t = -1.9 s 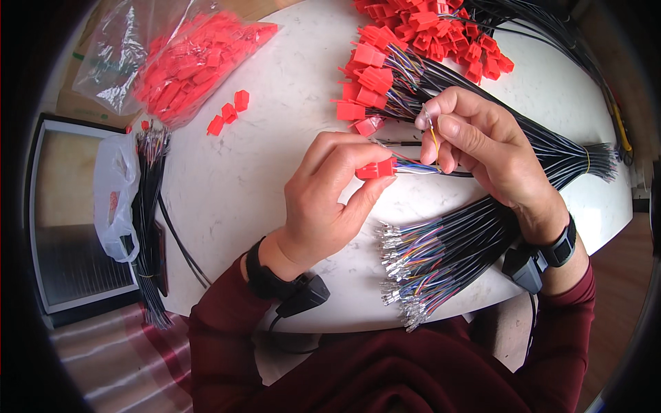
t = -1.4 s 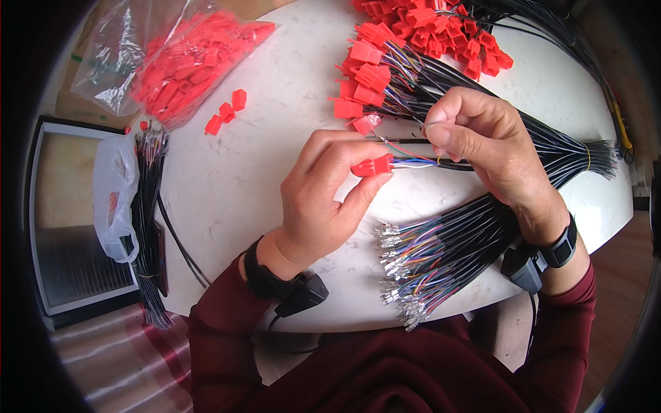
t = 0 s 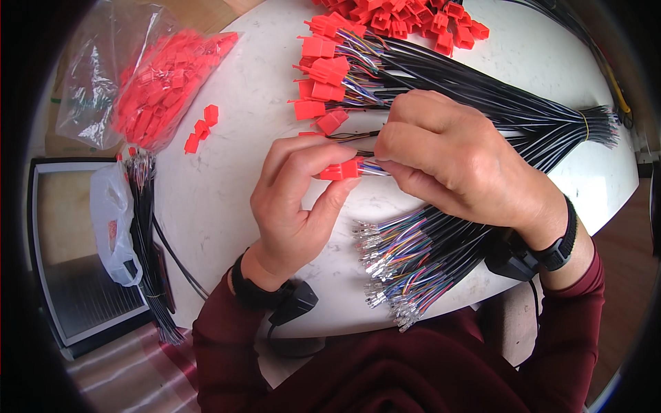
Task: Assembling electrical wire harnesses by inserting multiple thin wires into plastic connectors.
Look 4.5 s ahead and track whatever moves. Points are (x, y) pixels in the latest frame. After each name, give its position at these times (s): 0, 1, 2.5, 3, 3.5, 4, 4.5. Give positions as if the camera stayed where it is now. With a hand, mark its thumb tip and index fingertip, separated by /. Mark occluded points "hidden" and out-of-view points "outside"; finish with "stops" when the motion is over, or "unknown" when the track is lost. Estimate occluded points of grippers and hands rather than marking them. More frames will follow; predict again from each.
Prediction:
left hand: (352, 178)/(344, 151) (355, 180)/(352, 152) (351, 179)/(348, 151) (353, 182)/(353, 154) (340, 171)/(344, 152) (341, 175)/(344, 157) (343, 180)/(343, 155)
right hand: (394, 165)/(389, 151) (398, 169)/(386, 158) (395, 157)/(388, 150) (401, 171)/(386, 160) (387, 160)/(378, 153) (385, 167)/(376, 159) (389, 172)/(381, 160)

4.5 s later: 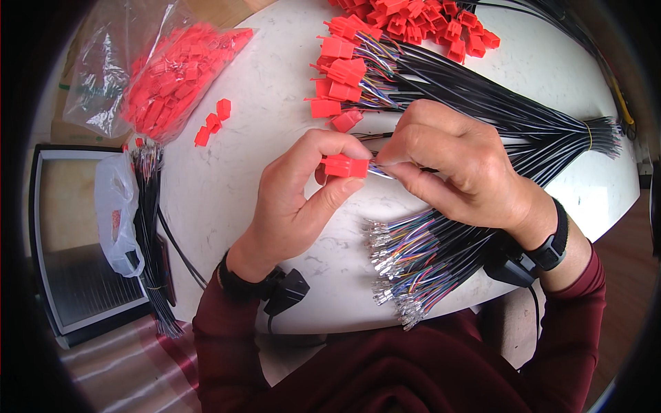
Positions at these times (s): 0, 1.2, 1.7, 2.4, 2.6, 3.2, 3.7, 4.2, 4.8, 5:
red plastic connector housing: (346, 167) (348, 167) (354, 173) (352, 167) (352, 167) (354, 170) (361, 174) (361, 168) stops
black cable with coloured wires: (383, 172) (386, 172) (393, 179) (387, 168) (388, 168) (392, 173) (399, 189) (402, 182) stops
left hand: (356, 178)/(357, 154) (363, 179)/(361, 153) (367, 182)/(365, 158) (358, 179)/(362, 151) (359, 180)/(360, 150) (359, 185)/(360, 155) (359, 187)/(369, 163) (358, 178)/(367, 150) (361, 181)/(368, 150) (361, 179)/(366, 145)
right hand: (401, 173)/(395, 161) (402, 168)/(401, 160) (403, 176)/(394, 160) (401, 166)/(396, 151) (404, 161)/(401, 149) (408, 166)/(405, 156) (404, 177)/(406, 170) (399, 170)/(402, 166) stops

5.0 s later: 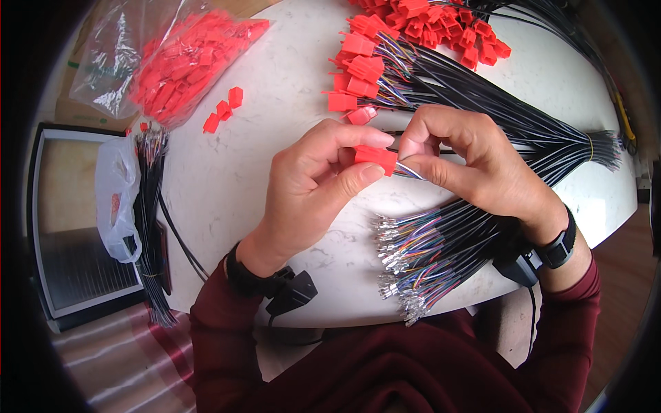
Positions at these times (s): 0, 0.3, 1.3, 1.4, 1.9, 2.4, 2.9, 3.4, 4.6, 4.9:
red plastic connector housing: (376, 159) (376, 159) (379, 145) (378, 146) (375, 127) stops
black cable with coloured wires: (413, 173) (415, 176) (424, 162) (423, 162) (428, 158) (432, 163) (432, 160) (429, 161) stops
left hand: (375, 172)/(382, 140) (374, 169)/(381, 137) (378, 162)/(378, 129) (377, 161)/(379, 134) (384, 169)/(384, 165) (386, 174)/(390, 163) (387, 172)/(388, 165) (392, 175)/(391, 163) (389, 174)/(392, 168) (386, 171)/(390, 162)
right hand: (412, 163)/(414, 159) (415, 164)/(417, 160) (415, 145)/(421, 146) (415, 146)/(420, 145) (414, 132)/(418, 139) (415, 136)/(406, 132) (417, 135)/(407, 132) (415, 137)/(407, 135) (414, 144)/(404, 143) (412, 144)/(405, 144)

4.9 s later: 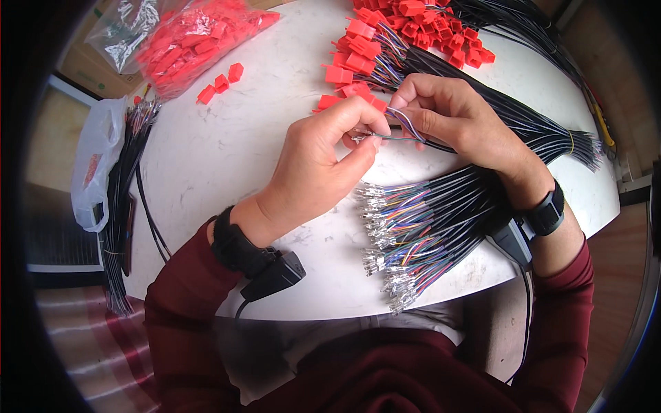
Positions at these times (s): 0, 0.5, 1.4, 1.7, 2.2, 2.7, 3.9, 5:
red plastic connector housing: (365, 96) (366, 99) (369, 92) (367, 91) (362, 95) (356, 99) (361, 102) (360, 111)
black cable with coloured wires: (419, 138) (420, 137) (417, 129) (413, 129) (388, 124) (389, 124) (401, 121) (396, 118)
left hand: (376, 141)/(380, 130) (363, 146)/(378, 140) (371, 128)/(377, 117) (372, 128)/(378, 111) (367, 125)/(372, 98) (361, 111)/(350, 79) (370, 120)/(367, 85) (368, 121)/(361, 92)
right hand: (403, 116)/(396, 117) (404, 113)/(396, 113) (409, 109)/(404, 103) (411, 111)/(411, 97) (401, 124)/(401, 113) (399, 116)/(400, 107) (410, 101)/(411, 96) (405, 117)/(406, 107)

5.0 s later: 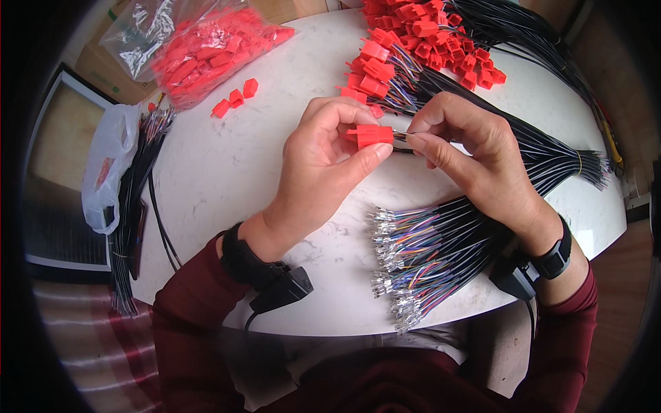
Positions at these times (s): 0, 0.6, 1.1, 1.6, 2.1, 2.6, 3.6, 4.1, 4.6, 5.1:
red plastic connector housing: (373, 136) (376, 131) (374, 131) (378, 135) (381, 136) (384, 139) (383, 139) (383, 137) (388, 142) (383, 135)
left hand: (381, 146)/(375, 117) (373, 133)/(384, 123) (364, 128)/(383, 116) (375, 137)/(389, 120) (369, 135)/(392, 122) (374, 136)/(396, 125) (376, 131)/(391, 134) (372, 131)/(395, 125) (382, 137)/(400, 137) (374, 129)/(394, 122)
right hand: (416, 144)/(418, 133) (423, 161)/(425, 156) (428, 154)/(431, 148) (420, 153)/(419, 148) (427, 153)/(421, 147) (427, 159)/(424, 152) (424, 158)/(422, 152) (417, 161)/(422, 148) (424, 158)/(420, 152) (422, 154)/(426, 141)

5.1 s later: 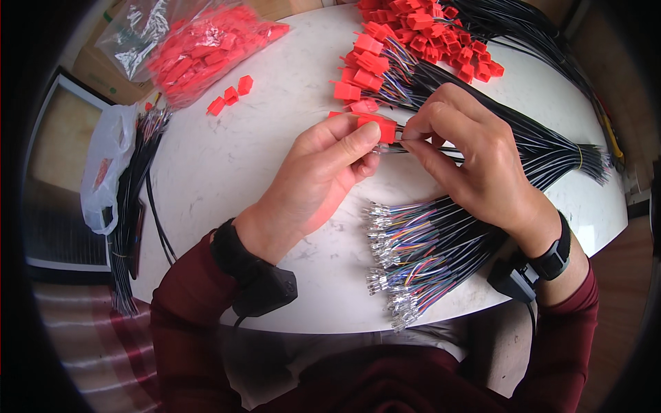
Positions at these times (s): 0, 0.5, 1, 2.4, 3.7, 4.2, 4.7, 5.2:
red plastic connector housing: (377, 128) (375, 124) (397, 155) (375, 147) (374, 135) (374, 142) stops
black cable with coloured wires: (401, 140) (427, 145) (437, 177) (427, 162) (427, 153) (425, 161) (432, 169) (428, 174)
left hand: (367, 122)/(388, 115) (367, 123)/(386, 117) (394, 172)/(402, 141) (384, 162)/(382, 144) (377, 150)/(376, 122) (373, 157)/(379, 132) (367, 155)/(377, 127) (367, 153)/(378, 130)
right hand: (417, 146)/(420, 133) (421, 115)/(421, 129) (416, 158)/(394, 149) (415, 127)/(405, 122) (421, 123)/(416, 126) (418, 138)/(423, 141) (433, 141)/(439, 138) (427, 155)/(432, 146)

